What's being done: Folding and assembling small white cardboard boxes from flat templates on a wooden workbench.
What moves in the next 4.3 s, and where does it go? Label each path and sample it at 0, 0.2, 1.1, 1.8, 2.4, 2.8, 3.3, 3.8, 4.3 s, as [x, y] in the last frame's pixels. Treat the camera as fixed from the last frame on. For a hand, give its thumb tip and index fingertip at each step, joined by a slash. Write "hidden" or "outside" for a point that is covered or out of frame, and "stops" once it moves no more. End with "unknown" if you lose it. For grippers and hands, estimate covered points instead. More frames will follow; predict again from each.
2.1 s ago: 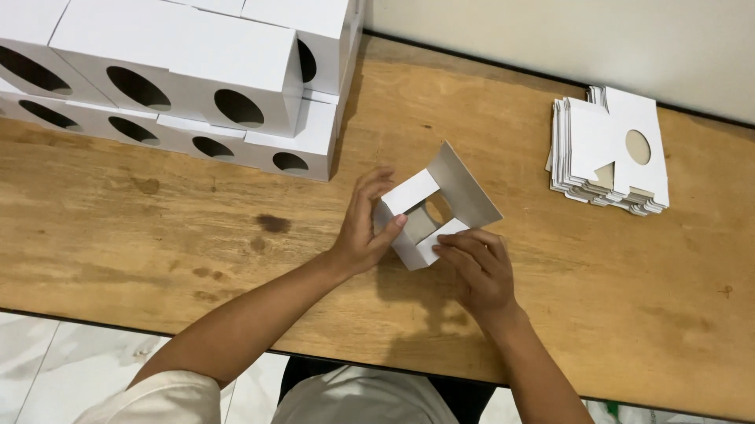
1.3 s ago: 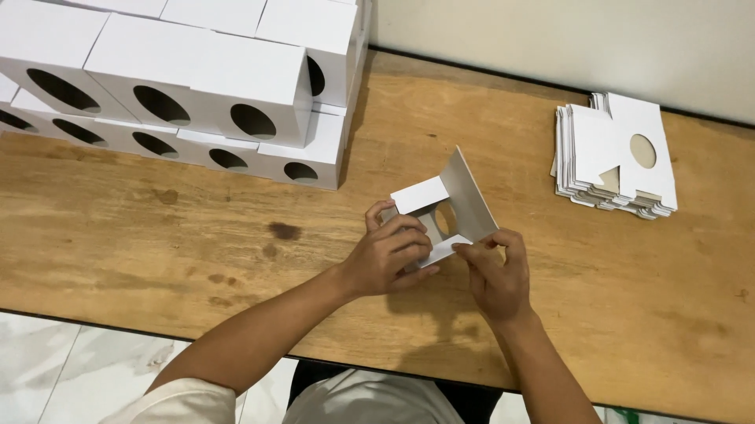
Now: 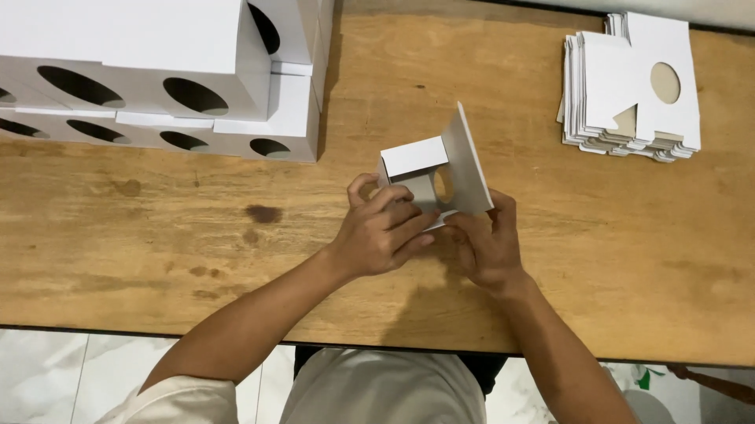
white cardboard box with oval window: [427, 183] [427, 183] [441, 192] [436, 207] [432, 207] [434, 198] [453, 178] [459, 184] [456, 178]
left hand: [435, 238]/[429, 221] [432, 234]/[428, 221] [424, 240]/[413, 211] [417, 239]/[396, 162] [411, 235]/[394, 161] [418, 226]/[400, 166] [430, 199]/[428, 147] [432, 211]/[421, 146] [433, 227]/[427, 153]
right hand: [448, 226]/[449, 217] [451, 227]/[452, 217] [465, 222]/[482, 185] [473, 223]/[478, 191] [468, 231]/[470, 197] [465, 230]/[468, 192] [485, 192]/[529, 147] [487, 241]/[480, 177] [477, 211]/[468, 193]

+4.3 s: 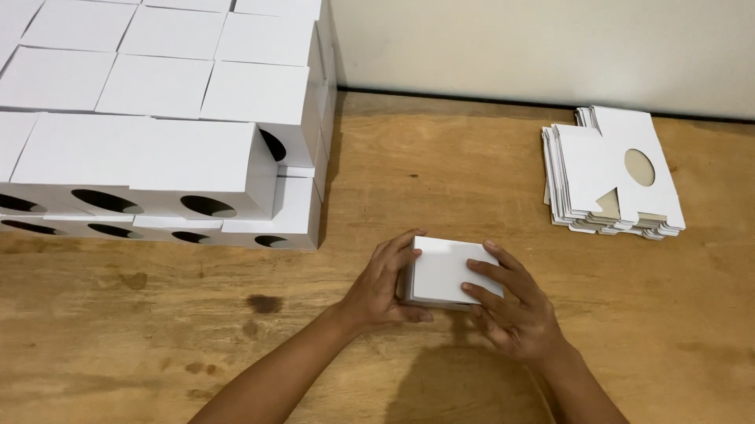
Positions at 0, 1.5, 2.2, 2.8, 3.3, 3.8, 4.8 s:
white cardboard box with oval window: [452, 273] [442, 275] [452, 267] [454, 269] [452, 268] [444, 238] [442, 241]
left hand: [433, 321]/[423, 250] [419, 304]/[436, 279] [441, 310]/[441, 276] [438, 310]/[442, 276] [438, 310]/[440, 274] [427, 303]/[424, 263] [431, 295]/[436, 287]
right hand: [475, 307]/[464, 290] [457, 315]/[451, 301] [457, 305]/[447, 305] [437, 311]/[442, 307] [426, 312]/[442, 309] [493, 279]/[475, 275] [446, 284]/[479, 245]

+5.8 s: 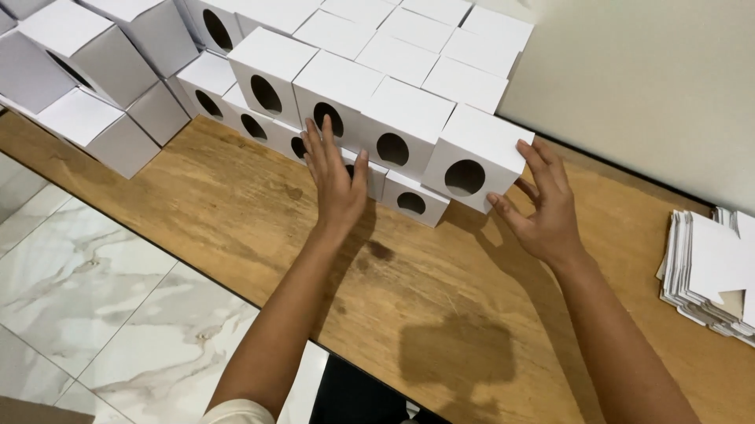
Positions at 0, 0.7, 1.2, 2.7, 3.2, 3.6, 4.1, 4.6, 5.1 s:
white cardboard box with oval window: [475, 158] [453, 150] [434, 142] [423, 142] [389, 122] [369, 109] [369, 107] [397, 112] [397, 112]
white cardboard box with oval window: [403, 125] [403, 125] [403, 125] [358, 109] [327, 90] [307, 82] [321, 77] stops
white cardboard box with oval window: [335, 97] [335, 97] [335, 97] [300, 80] [274, 64] [261, 61] [260, 59] [260, 59] hidden
white cardboard box with oval window: [269, 73] [269, 73] [269, 73] [232, 52] [208, 39] [193, 34] [206, 37] [206, 37] hidden
left hand: [364, 149]/[325, 113] [347, 140]/[324, 115] [358, 145]/[324, 113] [275, 102]/[221, 62] [250, 86]/[197, 50] [234, 79]/[181, 44] [234, 83]/[212, 70] [493, 274]/[488, 261] [694, 332]/[698, 298]
right hand: [490, 196]/[520, 143] [468, 190]/[493, 136] [454, 176]/[474, 127] [442, 177]/[453, 133] [407, 157]/[419, 112] [387, 146]/[393, 102] [383, 145]/[403, 94] [533, 231]/[563, 197] [713, 303]/[748, 288]

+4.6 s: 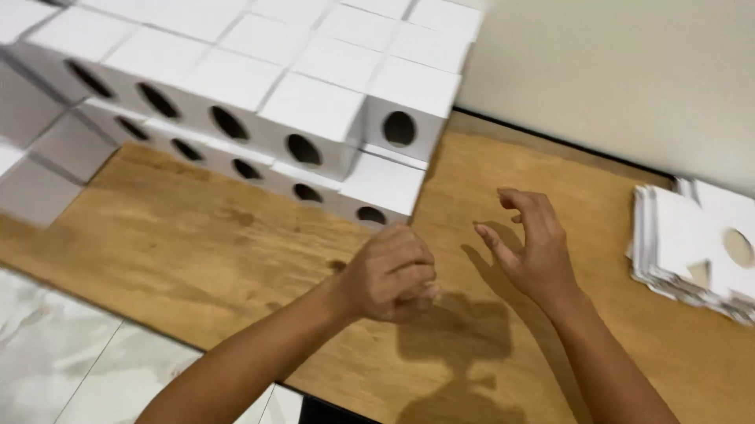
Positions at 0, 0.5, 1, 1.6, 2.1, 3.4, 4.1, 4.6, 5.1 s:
white die-cut box template: [708, 238] [708, 238] [685, 216] [711, 217] [646, 152] [567, 119] [623, 157] [645, 151] [606, 139]
left hand: [441, 298]/[434, 281] [645, 298]/[643, 262] [628, 292]/[632, 247] [664, 194]/[623, 182] [665, 144]/[585, 48] [669, 189]/[636, 191] [654, 136]/[533, 45] [667, 148]/[557, 16] [611, 103]/[547, 30]
right hand: [479, 229]/[502, 190] [657, 264]/[686, 245] [660, 243]/[657, 236] outside outside [601, 200]/[607, 175] [692, 210]/[690, 218] [727, 199]/[718, 178] [618, 253]/[675, 170]

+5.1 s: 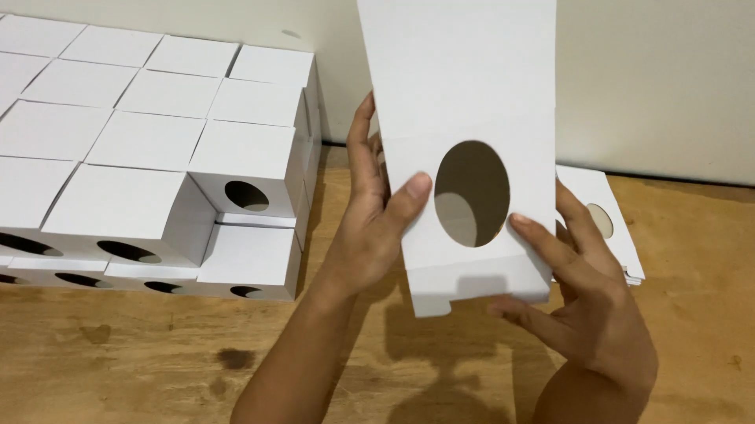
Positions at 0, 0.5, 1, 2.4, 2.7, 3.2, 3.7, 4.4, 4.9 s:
white die-cut box template: [467, 183] [519, 153] [534, 147] [597, 187] [589, 182] [531, 172] [510, 203] [472, 212] [507, 198]
left hand: [422, 177]/[368, 97] [487, 284]/[468, 135] [435, 235]/[454, 129] [498, 335]/[457, 166] [505, 303]/[479, 160] [472, 242]/[441, 141] [494, 251]/[484, 169] [435, 195]/[436, 138] [484, 244]/[486, 165]
right hand: [491, 304]/[514, 220] [555, 270]/[605, 187] [566, 251]/[617, 224] [540, 262]/[553, 232] [551, 281]/[547, 262] [510, 265]/[514, 243] [561, 249]/[564, 210] [555, 277]/[492, 290] [543, 226]/[600, 194]

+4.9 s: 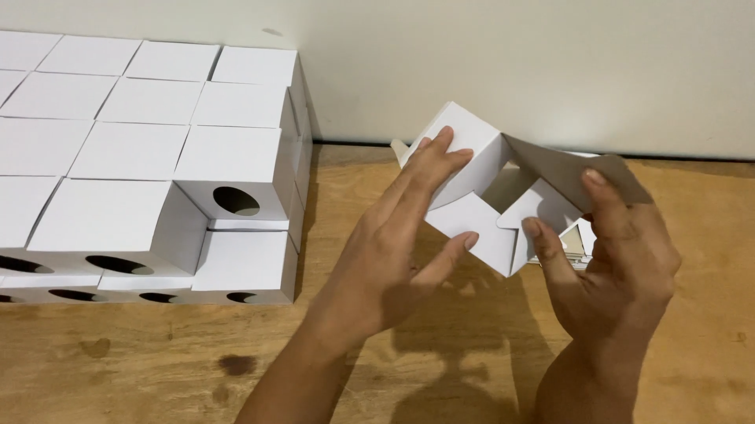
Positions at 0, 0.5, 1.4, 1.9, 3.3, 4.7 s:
white die-cut box template: [495, 188] [531, 160] [468, 243] [459, 262] stops
left hand: [474, 237]/[471, 155] [498, 229]/[510, 175] [444, 297]/[435, 267] [439, 311]/[422, 286] [447, 330]/[433, 310] [449, 321]/[430, 294]
right hand: [535, 215]/[590, 178] [564, 192]/[713, 156] [473, 326]/[508, 280] [487, 341]/[489, 298] [475, 322]/[503, 305] [484, 310]/[492, 289]

